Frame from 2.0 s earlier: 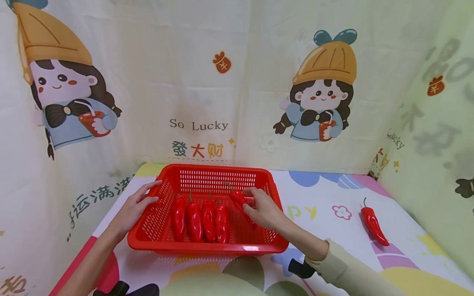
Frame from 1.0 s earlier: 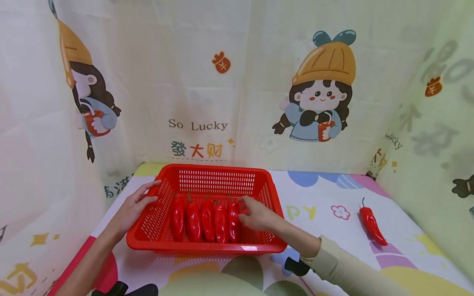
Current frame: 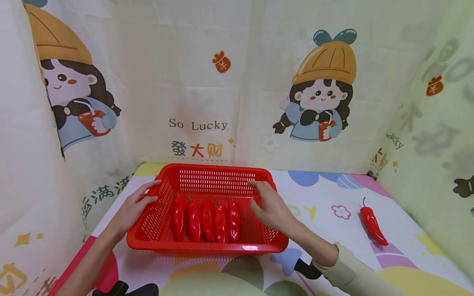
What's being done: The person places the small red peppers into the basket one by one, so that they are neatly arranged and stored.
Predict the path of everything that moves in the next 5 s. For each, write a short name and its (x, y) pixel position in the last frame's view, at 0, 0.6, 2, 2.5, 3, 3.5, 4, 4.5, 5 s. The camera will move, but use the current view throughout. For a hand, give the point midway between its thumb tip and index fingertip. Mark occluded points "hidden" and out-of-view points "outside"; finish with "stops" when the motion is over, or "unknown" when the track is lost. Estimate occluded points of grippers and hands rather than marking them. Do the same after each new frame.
right hand: (248, 195) (263, 191) (309, 191) (328, 191) (349, 194) (365, 202) (368, 212) (370, 219) (372, 220)

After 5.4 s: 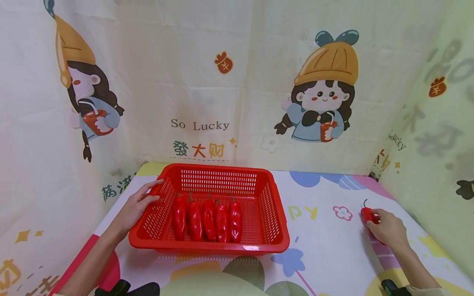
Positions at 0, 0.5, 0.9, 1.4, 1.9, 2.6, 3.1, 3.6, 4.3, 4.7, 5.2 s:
small red pepper: (372, 224) (366, 218) (356, 212) (344, 207) (333, 203) (315, 196) (293, 196) (271, 199) (256, 209) (253, 214) (253, 220)
right hand: (375, 220) (367, 213) (358, 207) (344, 202) (333, 197) (315, 189) (291, 190) (267, 196) (250, 205) (248, 208) (247, 209)

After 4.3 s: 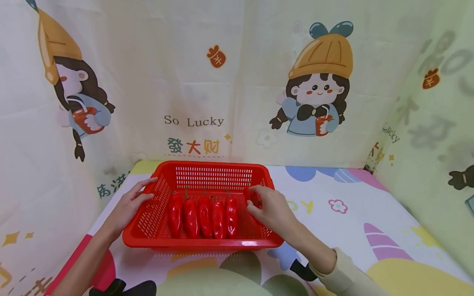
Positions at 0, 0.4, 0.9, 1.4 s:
small red pepper: (252, 206) (249, 210) (249, 216) (248, 220)

